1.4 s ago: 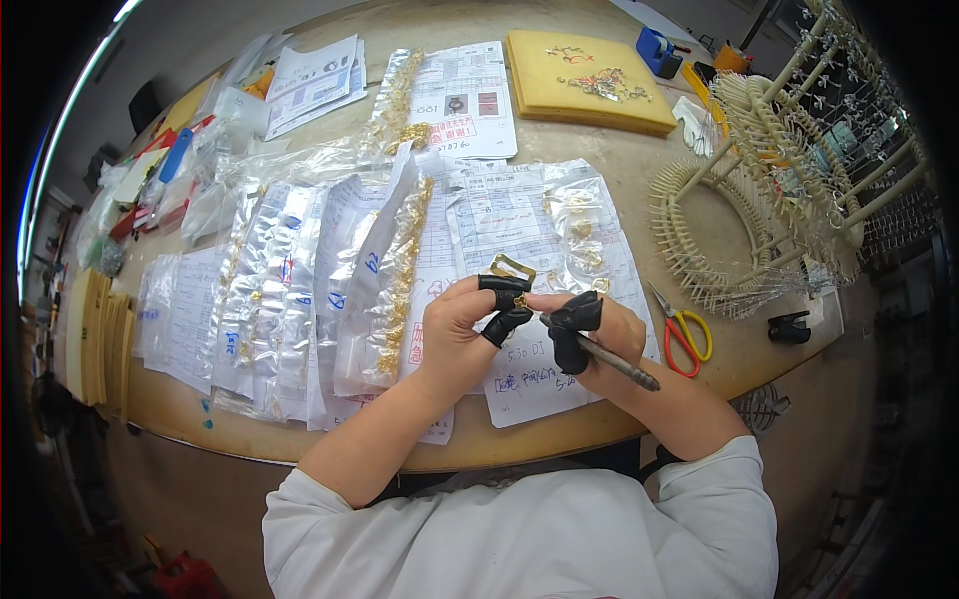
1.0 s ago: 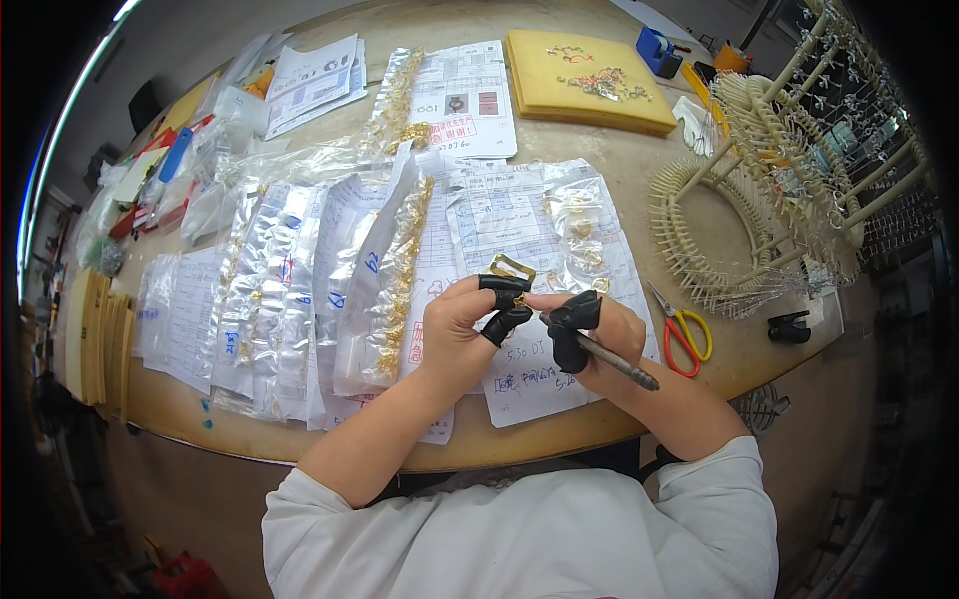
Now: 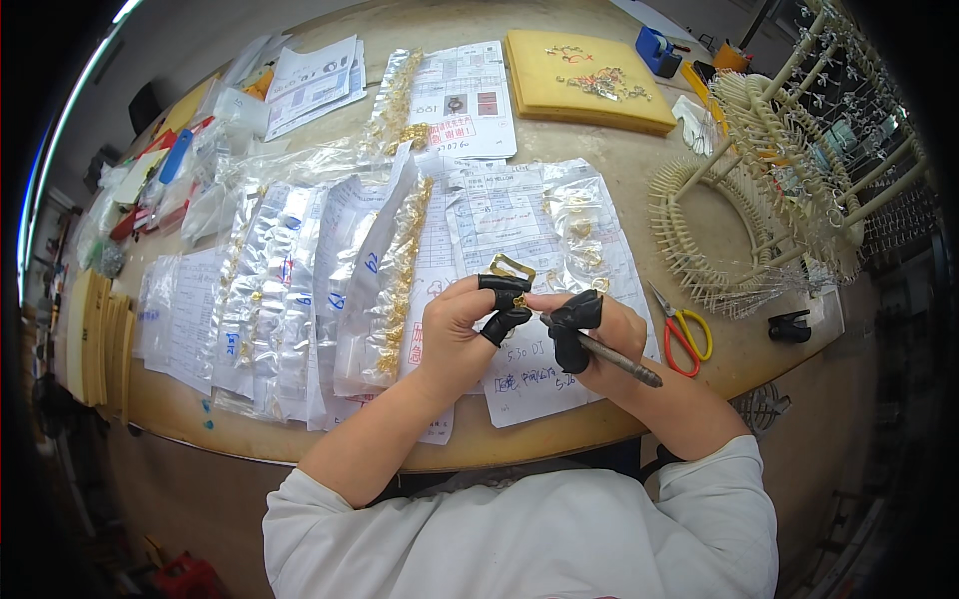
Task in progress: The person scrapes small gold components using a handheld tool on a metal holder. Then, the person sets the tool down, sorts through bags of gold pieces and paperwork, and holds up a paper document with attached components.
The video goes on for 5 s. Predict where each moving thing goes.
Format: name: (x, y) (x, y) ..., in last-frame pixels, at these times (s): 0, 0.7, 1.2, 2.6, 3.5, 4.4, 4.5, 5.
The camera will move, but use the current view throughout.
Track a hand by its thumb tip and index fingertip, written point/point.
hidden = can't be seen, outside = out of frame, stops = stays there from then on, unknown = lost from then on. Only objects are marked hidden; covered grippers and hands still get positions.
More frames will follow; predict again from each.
grey metal scraping tool: (616, 358) (616, 357) (615, 358) (574, 246) stops
small gold component: hidden hidden (520, 301) (502, 276) (512, 307) (523, 303) stops
right hand: (550, 327)/(556, 312) (548, 328)/(557, 313) (551, 326)/(560, 314) (606, 258)/(607, 247) (551, 318)/(555, 314) (557, 311)/(562, 306) (554, 309)/(562, 303) (549, 304)/(560, 296)

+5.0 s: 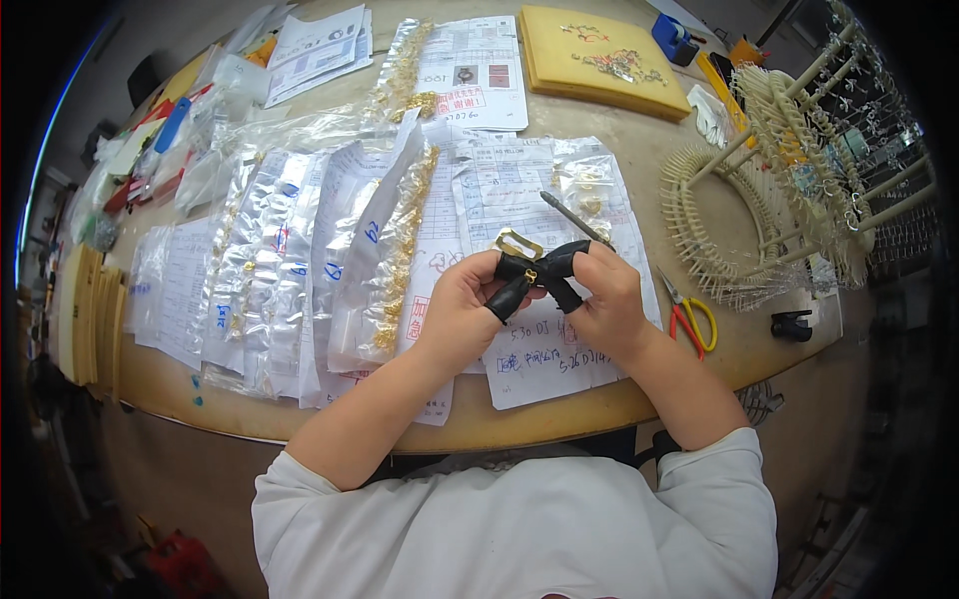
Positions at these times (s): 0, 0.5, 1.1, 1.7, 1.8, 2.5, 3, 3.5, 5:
grey metal scraping tool: (577, 222) (577, 222) (579, 224) (583, 205) (639, 197) (618, 324) stops
small gold component: (530, 276) (520, 287) (526, 265) (517, 256) (523, 258) (530, 265) stops
left hand: (532, 292)/(533, 275) (527, 296)/(532, 272) (514, 288)/(530, 261) (512, 278)/(521, 258) (519, 277)/(525, 257) (529, 280)/(532, 266) (531, 283)/(535, 264) stops
right hand: (556, 283)/(568, 275) (555, 290)/(562, 286) (621, 246)/(616, 231) (631, 243)/(627, 233) (623, 225)/(627, 213) (560, 297)/(569, 282) (555, 291)/(565, 282) (553, 293)/(564, 283) (560, 285)/(570, 281)

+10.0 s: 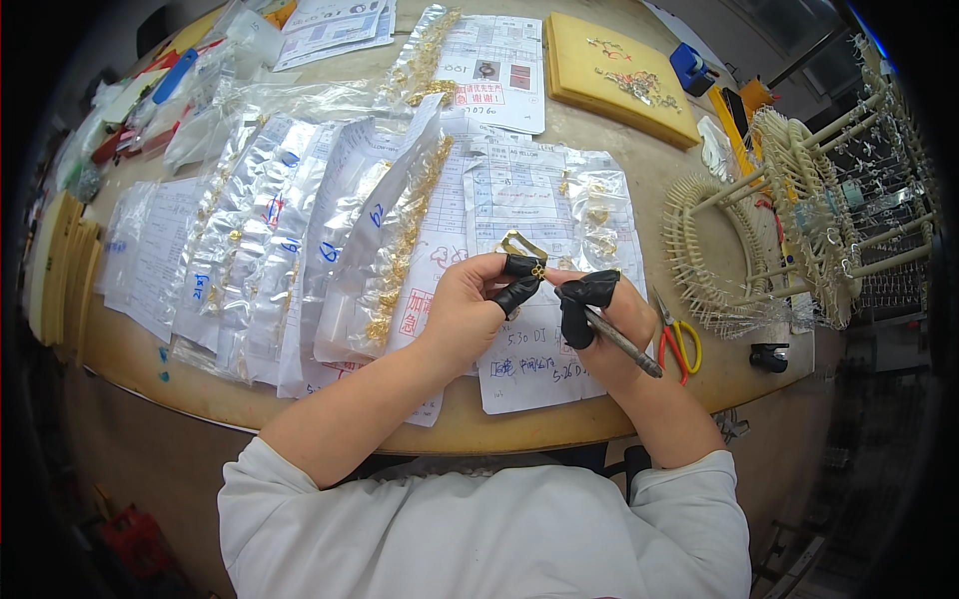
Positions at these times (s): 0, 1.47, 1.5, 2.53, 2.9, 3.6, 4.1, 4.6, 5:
grey metal scraping tool: (616, 337) (618, 337) (618, 337) (627, 317) (624, 322) stops
left hand: (529, 293)/(541, 271) (524, 297)/(542, 269) (524, 297)/(542, 269) (501, 296)/(534, 272) (490, 296)/(529, 269) stops

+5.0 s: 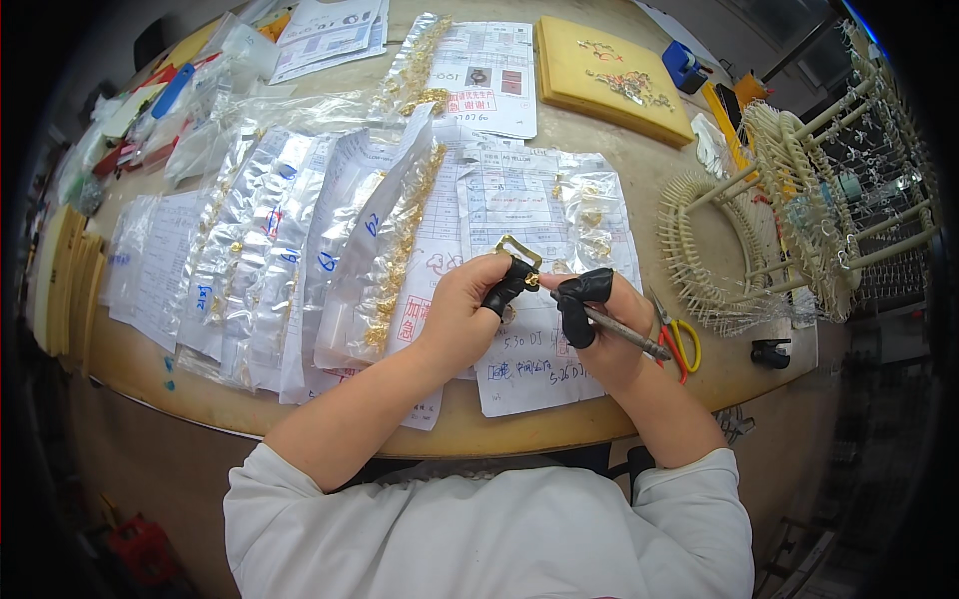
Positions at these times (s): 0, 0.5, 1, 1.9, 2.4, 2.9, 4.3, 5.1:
grey metal scraping tool: (616, 326) (615, 330) (614, 332) (614, 332) (614, 331) (614, 330) (620, 318) (623, 240)
small gold component: (532, 279) (533, 279) (532, 281) (533, 279) (533, 280) (533, 280) (532, 275) (509, 240)
left hand: (488, 303)/(525, 276) (489, 304)/(527, 275) (489, 305)/(527, 276) (502, 306)/(519, 285) (500, 305)/(519, 284) (503, 305)/(521, 284) (499, 297)/(526, 273) (502, 262)/(511, 242)
right hand: (565, 296)/(573, 292) (563, 297)/(571, 294) (557, 303)/(569, 293) (557, 302)/(570, 295) (558, 300)/(569, 295) (558, 301)/(569, 293) (564, 295)/(570, 288) (649, 262)/(650, 249)

